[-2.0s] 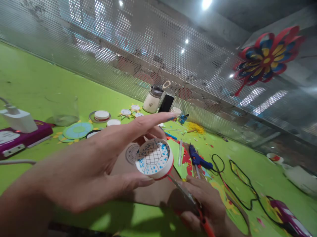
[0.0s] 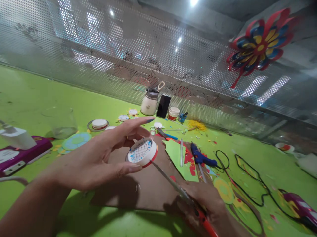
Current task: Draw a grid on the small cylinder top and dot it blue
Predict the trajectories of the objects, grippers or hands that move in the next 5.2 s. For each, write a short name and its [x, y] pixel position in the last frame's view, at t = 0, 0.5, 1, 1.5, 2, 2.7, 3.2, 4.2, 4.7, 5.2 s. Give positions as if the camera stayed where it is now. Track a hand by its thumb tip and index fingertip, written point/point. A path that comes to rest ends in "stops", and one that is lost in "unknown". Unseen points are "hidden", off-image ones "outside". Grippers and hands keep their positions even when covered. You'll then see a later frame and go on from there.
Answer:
small white paper cylinder with red rim: [142, 152] [144, 152] [148, 151] [148, 150] [148, 150] [150, 152] [149, 151] [150, 153] stops
left hand: [139, 161]/[153, 119] [141, 160]/[154, 120] [145, 161]/[156, 121] [147, 158]/[157, 122] [147, 157]/[157, 122] [148, 160]/[161, 125] [144, 161]/[157, 136] [142, 166]/[160, 141] [140, 166]/[159, 143] [141, 165]/[159, 145]
right hand: [177, 200]/[176, 197] [180, 206]/[177, 208] [180, 200]/[180, 207] [180, 210]/[175, 205] [179, 214]/[175, 204] [177, 203]/[174, 195] [179, 210]/[173, 199] [191, 217]/[175, 204] [189, 224]/[174, 209] [191, 223]/[176, 208]

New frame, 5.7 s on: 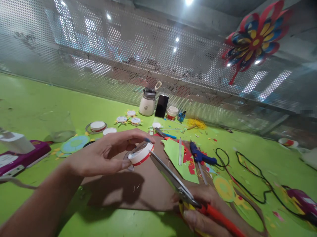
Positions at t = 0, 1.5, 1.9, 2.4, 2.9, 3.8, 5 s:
small white paper cylinder with red rim: [142, 153] [142, 155] [139, 145] [152, 142] [151, 145] [151, 144] [153, 145]
large scissors with red and yellow handles: [188, 197] [189, 198] [186, 193] [184, 189] [183, 187] stops
left hand: [134, 165]/[152, 143] [134, 169]/[153, 144] [134, 157]/[150, 132] [152, 151]/[154, 132] [148, 154]/[159, 131] [147, 151]/[159, 128] [148, 149]/[159, 128]
right hand: [184, 221]/[173, 205] [182, 218]/[172, 210] [185, 213]/[173, 195] [175, 192]/[170, 179] [178, 192]/[173, 179] [180, 193]/[175, 174] [185, 191]/[176, 174]

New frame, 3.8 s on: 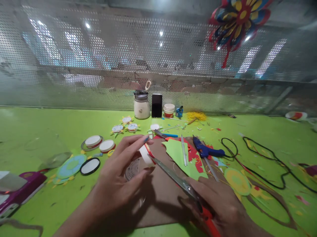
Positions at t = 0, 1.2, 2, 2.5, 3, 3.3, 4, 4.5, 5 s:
small white paper cylinder with red rim: [147, 155] [150, 155] [150, 154] [151, 154] [149, 152] [146, 150] [178, 180] [174, 176] [167, 170]
large scissors with red and yellow handles: [194, 194] [194, 192] [193, 193] [195, 190] [195, 188] [198, 182] [209, 168] [211, 164] [212, 159]
left hand: [145, 162]/[151, 136] [145, 160]/[151, 136] [145, 159]/[149, 137] [147, 160]/[150, 137] [145, 158]/[150, 135] [144, 158]/[148, 134] [170, 189]/[184, 173] [169, 184]/[181, 169] [170, 186]/[167, 158]
right hand: [190, 201]/[180, 180] [195, 197]/[182, 180] [194, 208]/[181, 184] [194, 197]/[180, 187] [192, 194]/[182, 186] [192, 195]/[185, 188] [188, 181]/[183, 164] [194, 182]/[190, 166] [201, 163]/[197, 153]

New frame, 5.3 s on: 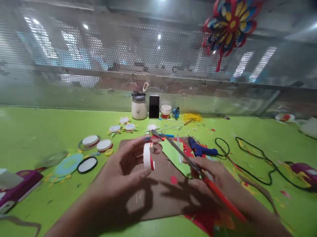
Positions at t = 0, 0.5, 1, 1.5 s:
small white paper cylinder with red rim: [149, 157] [136, 157] [138, 158] [138, 161]
large scissors with red and yellow handles: [200, 172] [204, 187] [190, 198] [191, 199]
left hand: [151, 169]/[149, 139] [128, 163]/[142, 142] [130, 147]/[148, 154] [132, 148]/[148, 159]
right hand: [187, 179]/[187, 173] [194, 208]/[184, 191] [197, 207]/[176, 219] [196, 234]/[178, 216]

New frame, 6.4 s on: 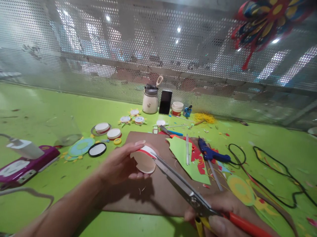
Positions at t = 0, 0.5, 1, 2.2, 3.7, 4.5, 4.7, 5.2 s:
small white paper cylinder with red rim: [146, 159] [146, 153] [145, 141] [153, 139] [149, 141] [153, 145] [153, 145] [151, 144]
large scissors with red and yellow handles: hidden hidden [204, 180] hidden [192, 179] stops
left hand: [147, 143]/[155, 160] [149, 140]/[148, 154] [141, 134]/[149, 137] [158, 150]/[155, 127] [152, 147]/[152, 131] [155, 152]/[158, 136] [155, 152]/[158, 135] [152, 152]/[155, 133]

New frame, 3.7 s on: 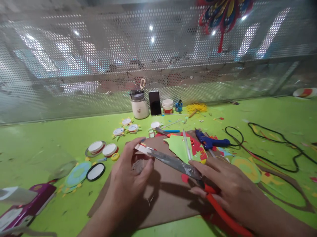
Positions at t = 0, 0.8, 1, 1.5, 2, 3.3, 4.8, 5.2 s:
small white paper cylinder with red rim: [145, 150] [148, 155] [148, 154] [146, 153] [146, 153] [148, 155] stops
left hand: [149, 155]/[145, 140] [152, 161]/[151, 143] [152, 161]/[151, 143] [150, 161]/[148, 141] [149, 160]/[146, 142] [151, 162]/[150, 144] [151, 165]/[152, 145] [153, 162]/[152, 145]
right hand: [195, 182]/[189, 166] [218, 184]/[190, 168] [216, 185]/[190, 167] [217, 184]/[192, 169] [216, 185]/[191, 168] [218, 183]/[193, 169] [219, 184]/[193, 172] [215, 184]/[190, 173]

